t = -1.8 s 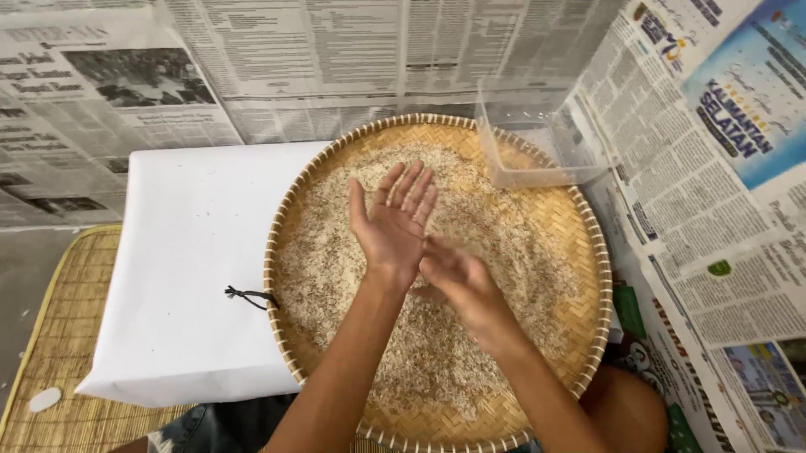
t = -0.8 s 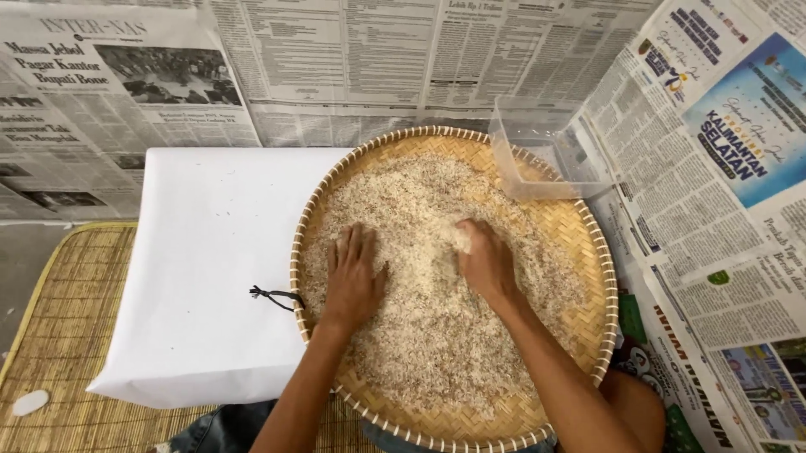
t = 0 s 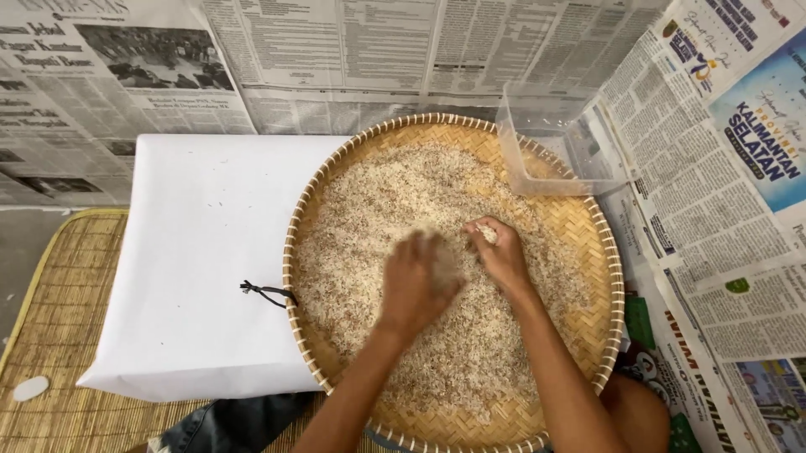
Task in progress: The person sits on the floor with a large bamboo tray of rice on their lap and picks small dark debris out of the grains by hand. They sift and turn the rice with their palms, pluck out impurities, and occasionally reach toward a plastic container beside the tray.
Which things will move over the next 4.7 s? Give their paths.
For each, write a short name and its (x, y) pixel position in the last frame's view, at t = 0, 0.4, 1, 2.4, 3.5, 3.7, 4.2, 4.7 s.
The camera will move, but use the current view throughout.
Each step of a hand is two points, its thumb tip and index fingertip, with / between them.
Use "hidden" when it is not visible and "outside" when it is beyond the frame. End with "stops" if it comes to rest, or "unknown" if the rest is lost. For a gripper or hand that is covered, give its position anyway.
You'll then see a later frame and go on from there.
left hand: (455, 274)/(442, 237) (412, 226)/(411, 227) (380, 215)/(437, 211) (363, 207)/(432, 195) (435, 254)/(412, 209) (474, 328)/(465, 260) (397, 256)/(401, 226) (378, 219)/(406, 210)
right hand: (471, 230)/(465, 228) (478, 227)/(470, 227) (480, 230)/(475, 228) (432, 276)/(425, 261) (585, 131)/(583, 96) (537, 179)/(528, 165) (437, 283)/(458, 233) (499, 241)/(506, 237)

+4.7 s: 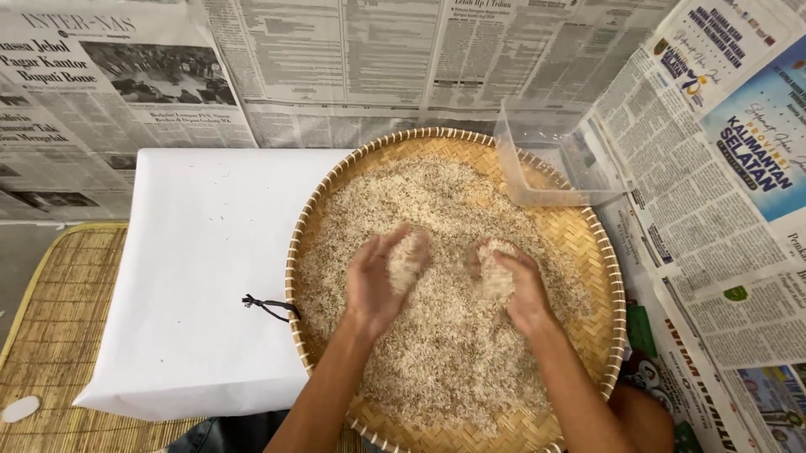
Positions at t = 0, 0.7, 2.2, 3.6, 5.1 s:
left hand: (377, 231)/(404, 221) (351, 220)/(399, 211) (408, 244)/(415, 239) (425, 266)/(420, 254) (445, 264)/(430, 226)
right hand: (495, 253)/(501, 249) (521, 233)/(483, 218) (533, 238)/(486, 221) (557, 118)/(562, 122) (468, 268)/(460, 236)

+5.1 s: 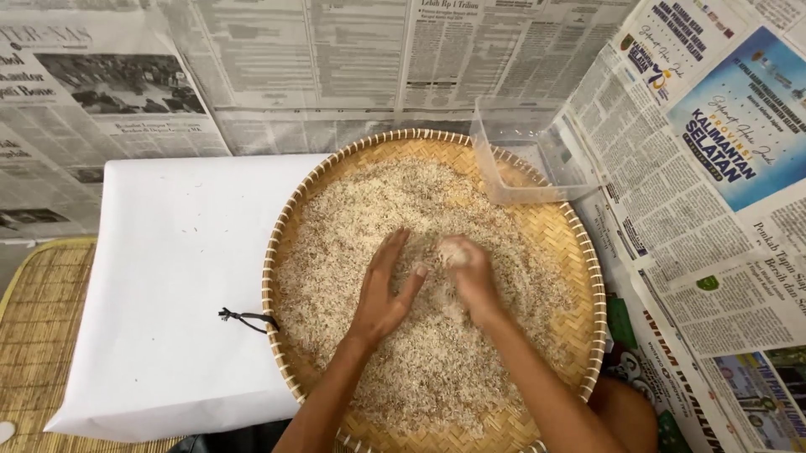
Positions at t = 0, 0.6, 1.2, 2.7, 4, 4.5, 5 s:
left hand: (425, 268)/(410, 229) (434, 273)/(415, 235) (433, 287)/(434, 260) (388, 288)/(392, 252) (405, 280)/(392, 251) (411, 277)/(399, 252) (380, 292)/(383, 270)
right hand: (451, 270)/(441, 238) (515, 217)/(469, 206) (509, 225)/(484, 198) (487, 283)/(482, 270) (467, 265)/(460, 271) (476, 260)/(453, 265) (475, 259)/(458, 237)

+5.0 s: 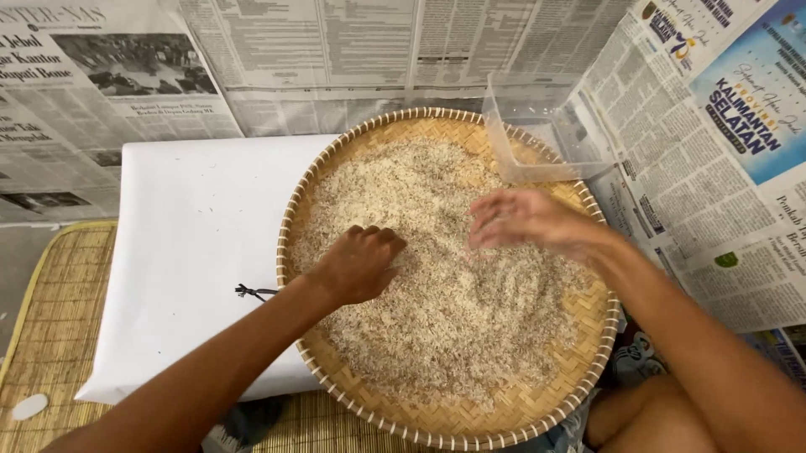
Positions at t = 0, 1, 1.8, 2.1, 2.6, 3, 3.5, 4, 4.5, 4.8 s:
pile of rice grains: (433, 274) (429, 266) (428, 266) (424, 269) (417, 263) (430, 271) stops
left hand: (390, 269)/(393, 248) (369, 260)/(377, 247) (378, 256)/(382, 241) (385, 250)/(387, 238) (401, 270)/(406, 252) (356, 236)/(365, 222) (386, 256)/(390, 253) (423, 322)/(429, 321) (384, 247)/(390, 229) (394, 246)/(402, 238)
right hand: (485, 234)/(469, 213) (439, 232)/(438, 234) (454, 221)/(449, 217) (457, 213)/(452, 213) (529, 141)/(520, 133) (442, 267)/(436, 268) (472, 213)/(465, 204) (493, 224)/(484, 226) (479, 267)/(478, 268) (475, 252)/(477, 258)

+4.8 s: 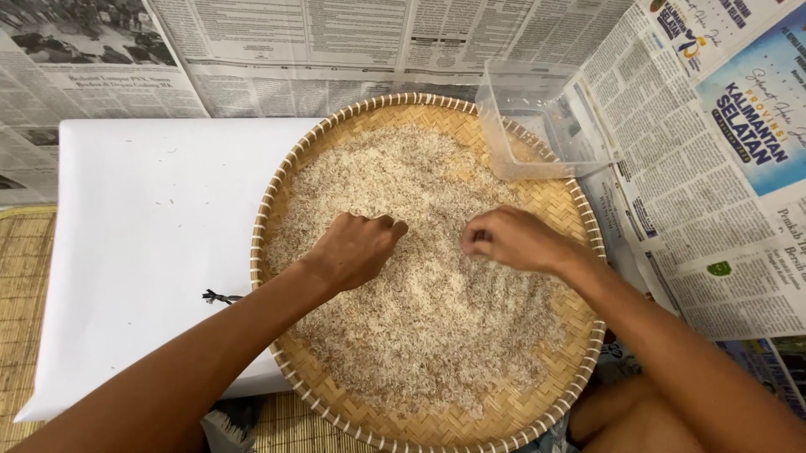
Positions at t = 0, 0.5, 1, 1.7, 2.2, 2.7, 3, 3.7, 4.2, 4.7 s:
left hand: (382, 241)/(390, 231) (391, 250)/(406, 245) (399, 260)/(410, 258) (455, 379)/(479, 328) (382, 221)/(373, 202) (363, 222)/(370, 210) (365, 225)/(371, 209) (360, 221)/(370, 214) (359, 220)/(372, 213) (431, 306)/(447, 258)
right hand: (470, 248)/(472, 254) (478, 236)/(475, 242) (479, 223)/(477, 238) (549, 158)/(550, 153) (545, 233)/(532, 235) (522, 237)/(521, 236) (505, 228)/(497, 226) (505, 228)/(493, 223) (504, 215)/(487, 214) (545, 159)/(543, 122)

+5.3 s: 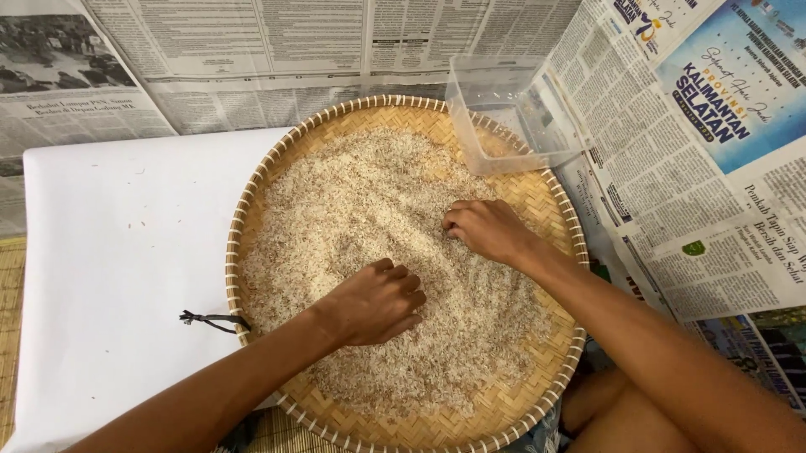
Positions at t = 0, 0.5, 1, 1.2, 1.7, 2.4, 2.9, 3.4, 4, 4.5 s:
left hand: (422, 320)/(405, 302) (407, 305)/(399, 296) (404, 297)/(401, 291) (408, 299)/(412, 290) (426, 294)/(416, 262) (393, 262)/(401, 259) (394, 261)/(399, 261) (402, 266)/(409, 258) (369, 249)/(377, 237) (384, 254)/(391, 251)
right hand: (452, 232)/(452, 233) (453, 228)/(448, 225) (461, 203)/(452, 202) (509, 129)/(508, 125) (457, 232)/(454, 236) (450, 231)/(446, 231) (450, 228)/(443, 225) (482, 163)/(478, 149) (433, 247)/(430, 253) (439, 237)/(431, 237)

